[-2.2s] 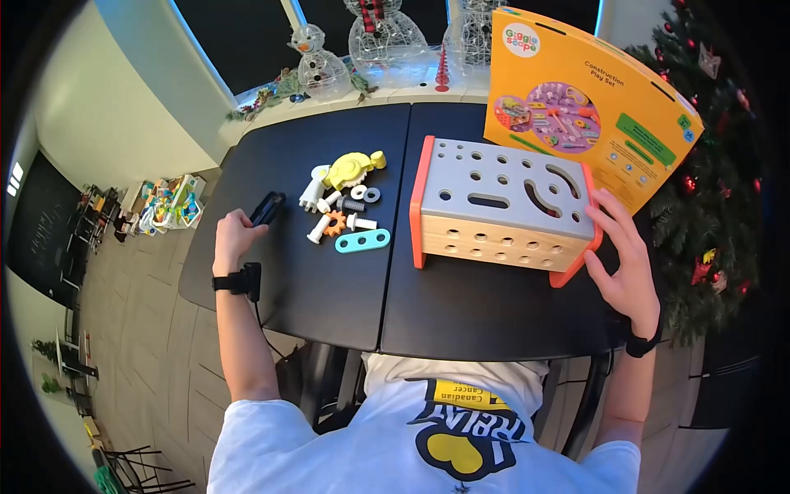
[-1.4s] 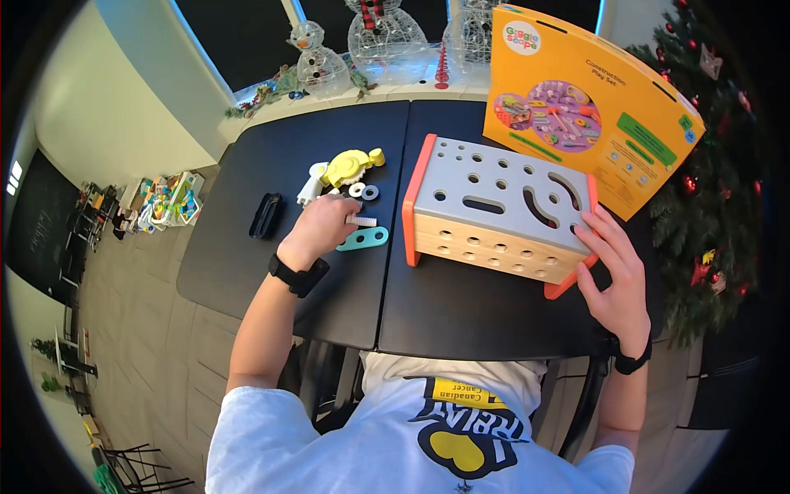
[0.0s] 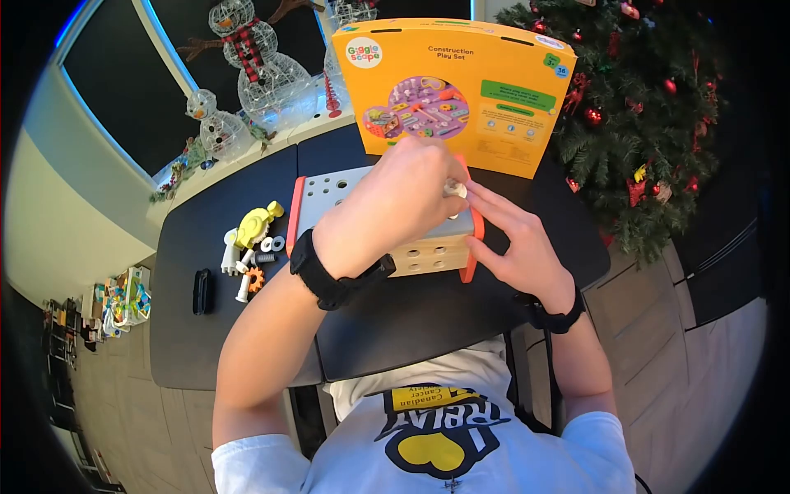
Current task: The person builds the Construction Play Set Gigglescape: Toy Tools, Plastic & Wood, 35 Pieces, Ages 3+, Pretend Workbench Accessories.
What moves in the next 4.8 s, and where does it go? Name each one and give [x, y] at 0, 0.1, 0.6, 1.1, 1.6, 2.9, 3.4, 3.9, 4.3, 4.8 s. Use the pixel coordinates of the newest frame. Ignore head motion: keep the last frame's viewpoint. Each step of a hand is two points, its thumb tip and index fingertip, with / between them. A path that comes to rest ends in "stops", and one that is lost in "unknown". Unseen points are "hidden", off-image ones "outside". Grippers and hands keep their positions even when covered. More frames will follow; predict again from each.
white toy bolt: [457, 190] [457, 192] [458, 202] [455, 190] [461, 199] [457, 202] stops
left hand: [455, 205]/[462, 180] [459, 204]/[463, 182] [452, 200]/[464, 191] [452, 193]/[450, 186] [458, 179]/[457, 177] [443, 202]/[457, 193] [447, 206]/[454, 202] [451, 201]/[448, 194] [463, 201]/[455, 188] [454, 216]/[463, 206]

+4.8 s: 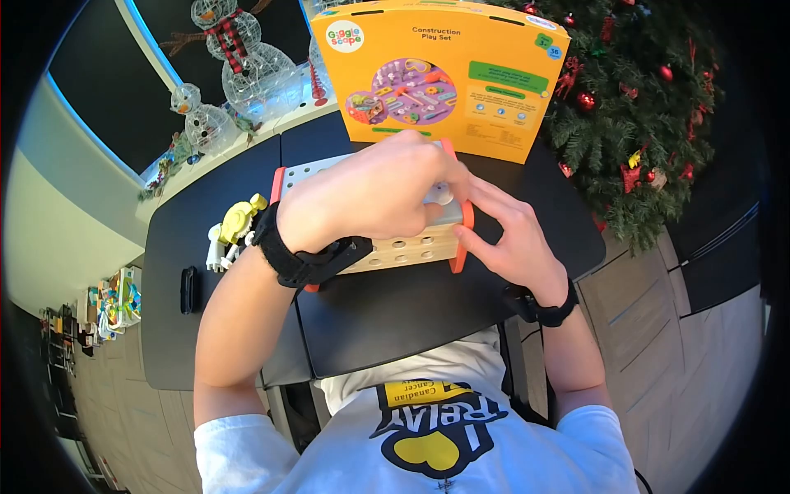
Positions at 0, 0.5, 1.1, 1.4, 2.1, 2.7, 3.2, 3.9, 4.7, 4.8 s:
left hand: [441, 205]/[450, 193] [439, 194]/[450, 186] [427, 192]/[438, 184] [427, 177]/[443, 175] [442, 191]/[453, 190] [449, 209]/[455, 204] [442, 208]/[456, 203] [443, 204]/[451, 189] [445, 209]/[447, 197] [449, 216]/[450, 201]

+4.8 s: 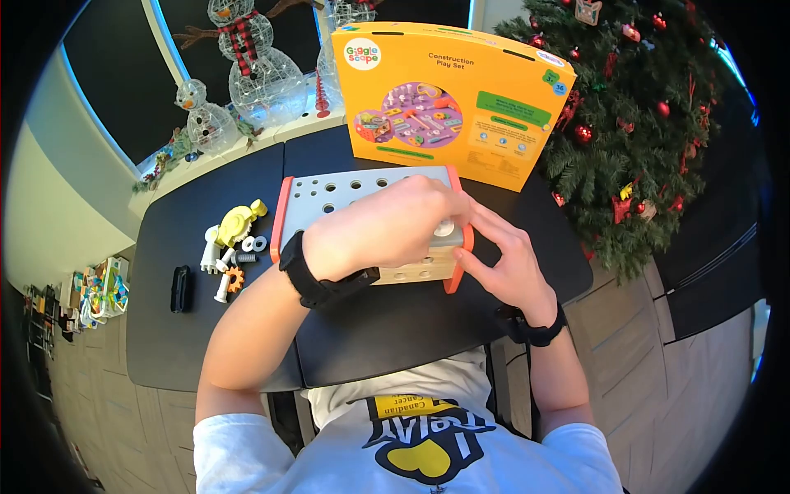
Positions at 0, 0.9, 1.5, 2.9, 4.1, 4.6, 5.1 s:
wooden toy toolbox with orange ends: [373, 230] [370, 234] [374, 227] [383, 220] [397, 215] [402, 210] [405, 234]
white toy bolt: [444, 227] [372, 214] stops
gray toy bolt: [244, 258] [244, 258] [241, 258] [357, 252] [417, 183] stops
left hand: [452, 238]/[454, 224] [398, 235]/[403, 215] [235, 269]/[236, 251] [368, 259]/[356, 250] [323, 264]/[304, 208] [318, 276]/[316, 215] [332, 295]/[302, 218]
right hand: [459, 254]/[460, 204] [466, 281]/[461, 219] [436, 303]/[452, 243] [414, 299]/[433, 241] [446, 324]/[471, 245] [474, 290]/[475, 259] [494, 268]/[500, 225]

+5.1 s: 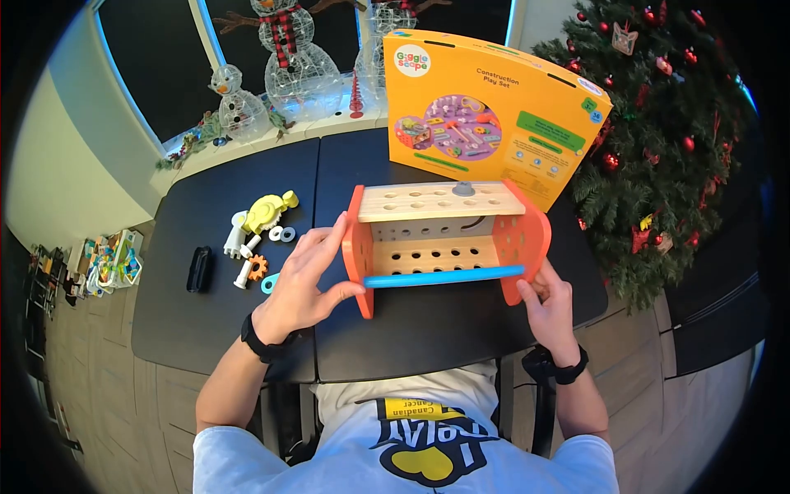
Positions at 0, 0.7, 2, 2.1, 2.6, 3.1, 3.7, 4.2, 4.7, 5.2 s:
wooden toy toolbox with orange ends: [442, 241] [423, 239] [423, 253] [420, 252] [418, 256] [426, 255] [425, 253] [426, 253] [433, 259] [434, 259]
gray toy bolt: [463, 189] [463, 189] [463, 189] [463, 189] [418, 218] [387, 238] [388, 241] [387, 241] [393, 244] [394, 244]
gray toy nut: [288, 233] hidden hidden [316, 224] [399, 215] [458, 225] [428, 229] [408, 239] [414, 243] [415, 245]
left hand: [364, 293]/[346, 213] [365, 265]/[324, 207] [298, 238]/[302, 226] [319, 233]/[319, 218] [394, 225]/[394, 203] [377, 221]/[367, 225] [387, 238]/[372, 243] [387, 240]/[371, 248] [392, 245]/[377, 253] [394, 244]/[377, 253]
right hand: [520, 283]/[530, 243] [510, 193]/[508, 174] [456, 169]/[448, 139] [455, 177]/[447, 145] [411, 232]/[403, 203] [465, 236]/[463, 220] [433, 239]/[435, 225] [410, 242]/[421, 238] [412, 245]/[427, 252] [410, 241]/[420, 251]

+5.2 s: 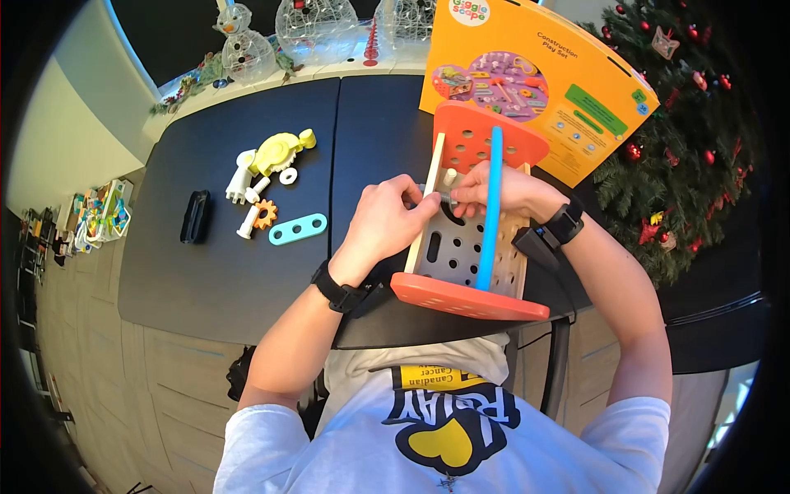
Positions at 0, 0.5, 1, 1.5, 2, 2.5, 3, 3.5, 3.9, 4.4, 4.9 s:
gray toy bolt: [443, 198] [445, 196] [445, 196] [446, 196] [446, 195] [446, 195] [447, 195] [448, 196] [448, 197] [447, 196] [429, 189]
right hand: [449, 196]/[456, 209] [454, 195]/[460, 203] [455, 197]/[459, 205] [457, 210]/[468, 199] [457, 202]/[463, 197] [457, 193]/[459, 205] [458, 192]/[460, 203] [453, 198]/[463, 218] [453, 198]/[464, 222] [454, 189]/[457, 202] [447, 195]/[457, 206]

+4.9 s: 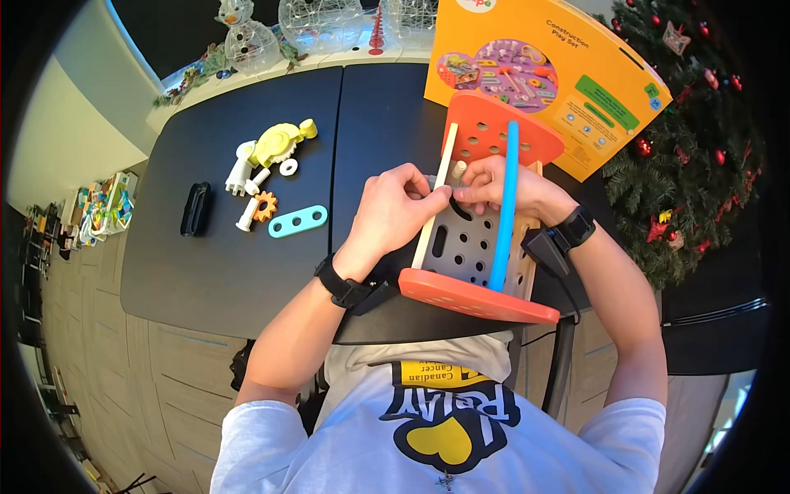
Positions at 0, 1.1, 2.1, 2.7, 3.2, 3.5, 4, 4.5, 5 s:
gray toy bolt: [432, 182] [433, 182] [434, 182] [434, 182] [434, 182] [435, 183] [435, 183] [435, 182] [465, 193]
right hand: [451, 188]/[462, 199] [451, 179]/[460, 197] [454, 171]/[463, 196] [453, 175]/[461, 197] [453, 174]/[461, 200] [453, 172]/[462, 197] [454, 179]/[463, 201] [452, 171]/[460, 195] [453, 182]/[467, 207]

